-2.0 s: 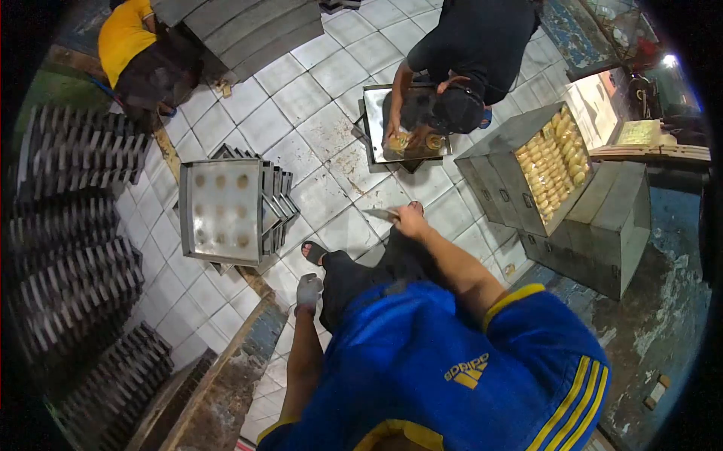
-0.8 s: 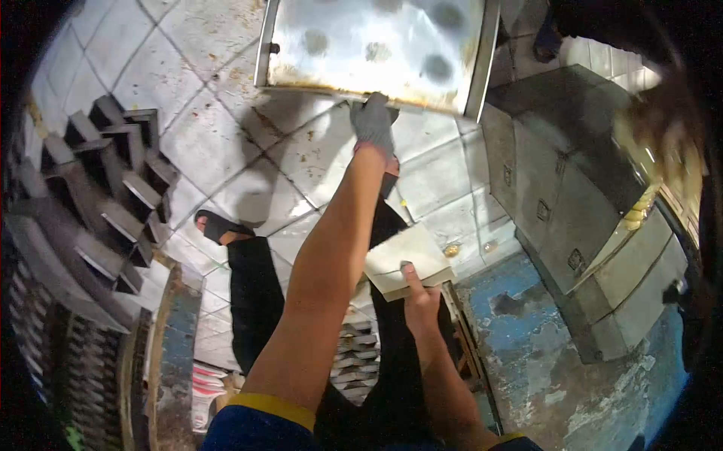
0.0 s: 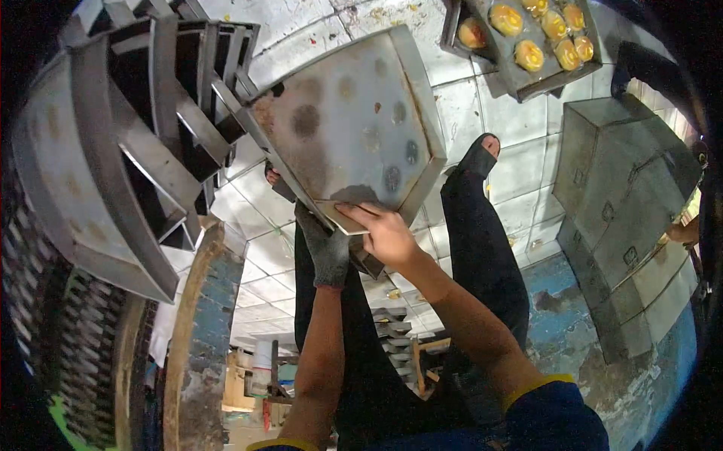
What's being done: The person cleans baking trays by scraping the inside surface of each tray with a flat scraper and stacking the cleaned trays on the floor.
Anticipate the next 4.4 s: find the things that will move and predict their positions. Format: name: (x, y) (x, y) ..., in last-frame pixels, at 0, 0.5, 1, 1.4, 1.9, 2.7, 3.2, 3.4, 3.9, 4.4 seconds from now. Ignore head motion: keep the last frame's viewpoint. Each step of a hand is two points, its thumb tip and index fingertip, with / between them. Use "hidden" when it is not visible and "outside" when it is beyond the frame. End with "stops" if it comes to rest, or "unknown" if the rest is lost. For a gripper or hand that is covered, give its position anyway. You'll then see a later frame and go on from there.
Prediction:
flat rectangular scraper: (342, 216) (368, 122) (386, 138) (315, 147) (367, 105) (430, 118) (415, 271) (573, 343) hidden hidden
square metal baking tray with faint round marks: (342, 130) (328, 127) (338, 123) (332, 129) (330, 127) (345, 133) (379, 159) hidden hidden (42, 292)
left hand: (349, 217)/(308, 195) (331, 221)/(292, 194) (336, 215)/(289, 193) (329, 225)/(291, 195) (325, 219)/(290, 199) (332, 216)/(307, 206) (381, 308)/(316, 283) outside unknown
right hand: (365, 231)/(349, 204) (372, 158)/(368, 135) (389, 148)/(390, 141) (335, 145)/(334, 142) (375, 107)/(375, 97) (427, 127)/(436, 128) (424, 286)/(424, 268) (566, 368)/(566, 330) unknown

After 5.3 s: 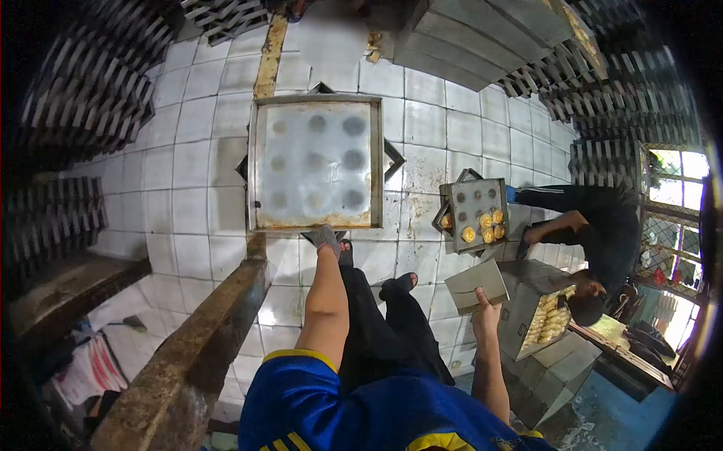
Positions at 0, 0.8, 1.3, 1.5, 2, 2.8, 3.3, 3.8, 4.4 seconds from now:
flat rectangular scraper: (477, 286) (457, 294) (478, 297) (477, 294) (454, 286) (454, 281) (461, 275) (408, 251) (392, 255)
square metal baking tray with brown round marks: (478, 214) (478, 214) (478, 214) (478, 214) (478, 214) (474, 221) (468, 224) (421, 225) (415, 227)
left hand: (326, 225)/(320, 222) (317, 278)/(316, 275) (409, 275)/(405, 272) (435, 280)/(432, 277) (435, 246)/(431, 241) (458, 224)/(452, 223) (439, 245)/(432, 238) (402, 257)/(387, 247) (393, 260)/(375, 251)
right hand: (479, 290)/(485, 282) (461, 293)/(460, 288) (481, 295)/(478, 291) (479, 293)/(476, 291) (457, 286)/(456, 286) (458, 281)/(454, 283) (461, 274)/(457, 271) (409, 258)/(407, 249) (403, 260)/(403, 256)

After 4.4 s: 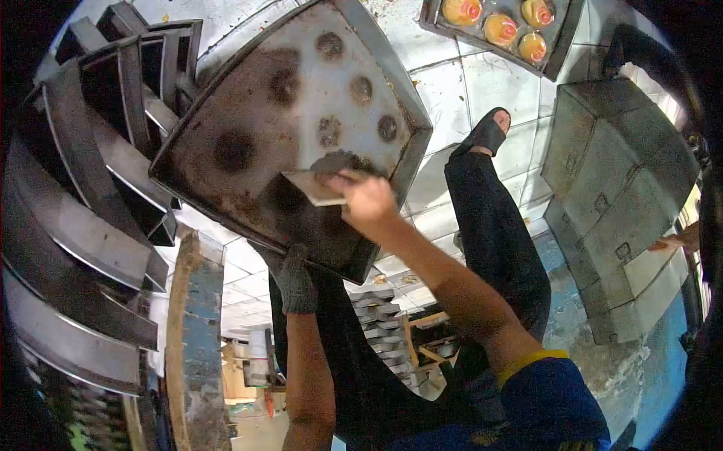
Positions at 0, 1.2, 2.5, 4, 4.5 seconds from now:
flat rectangular scraper: (316, 186) (352, 108) hidden hidden hidden
square metal baking tray with brown round marks: (296, 135) (279, 129) hidden hidden hidden
right hand: (354, 182)/(352, 169) (354, 122)/(361, 113) unknown

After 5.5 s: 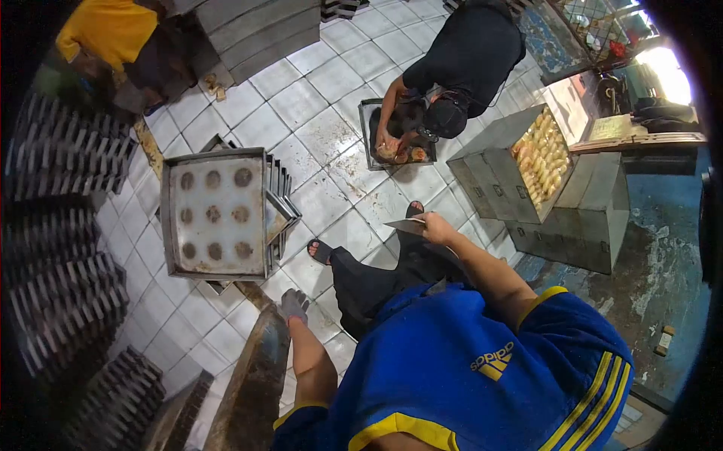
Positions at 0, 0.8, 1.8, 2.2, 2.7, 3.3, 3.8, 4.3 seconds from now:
flat rectangular scraper: (407, 225) (427, 191) (399, 189) (348, 202) (347, 210) (346, 187) (371, 208) (379, 217)
square metal baking tray with dark round marks: (398, 133) (398, 133) (361, 173) (339, 194) (336, 198) (335, 196) (344, 197) (364, 169)
left hand: (289, 290)/(291, 288) (394, 193)/(392, 196) (359, 191)/(344, 193) (344, 218)/(327, 218) (341, 227)/(323, 231) (340, 227)/(326, 233) (340, 233)/(331, 233) (359, 201)/(351, 208)
right hand: (418, 231)/(411, 221) (433, 194)/(431, 195) (398, 192)/(397, 193) (355, 211)/(347, 203) (356, 213)/(349, 204) (353, 196)/(352, 191) (376, 213)/(369, 207) (389, 218)/(384, 215)

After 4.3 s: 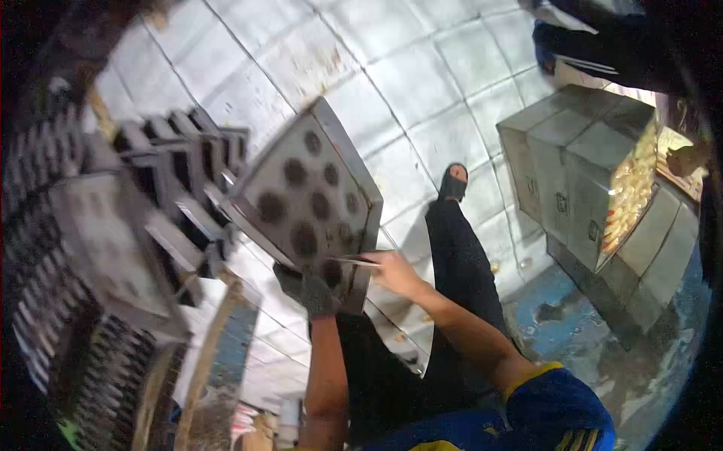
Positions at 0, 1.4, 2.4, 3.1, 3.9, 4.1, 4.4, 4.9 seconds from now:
flat rectangular scraper: (354, 262) hidden outside outside (462, 388) (459, 400) (487, 392) (494, 392)
square metal baking tray with dark round marks: (311, 203) hidden (84, 303) (87, 316) (110, 320) stops

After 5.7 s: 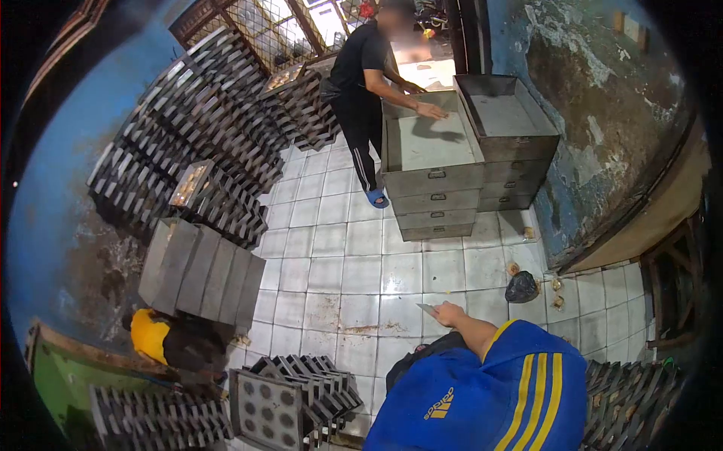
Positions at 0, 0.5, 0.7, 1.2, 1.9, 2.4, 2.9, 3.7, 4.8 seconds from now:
left hand: (373, 388)/(377, 388) (377, 397)/(381, 397) (379, 405)/(383, 404) (382, 416)/(385, 414) (384, 417)/(384, 413) (383, 414)/(387, 413) (383, 414)/(387, 414) (385, 413)/(387, 411) (379, 412)/(382, 410)

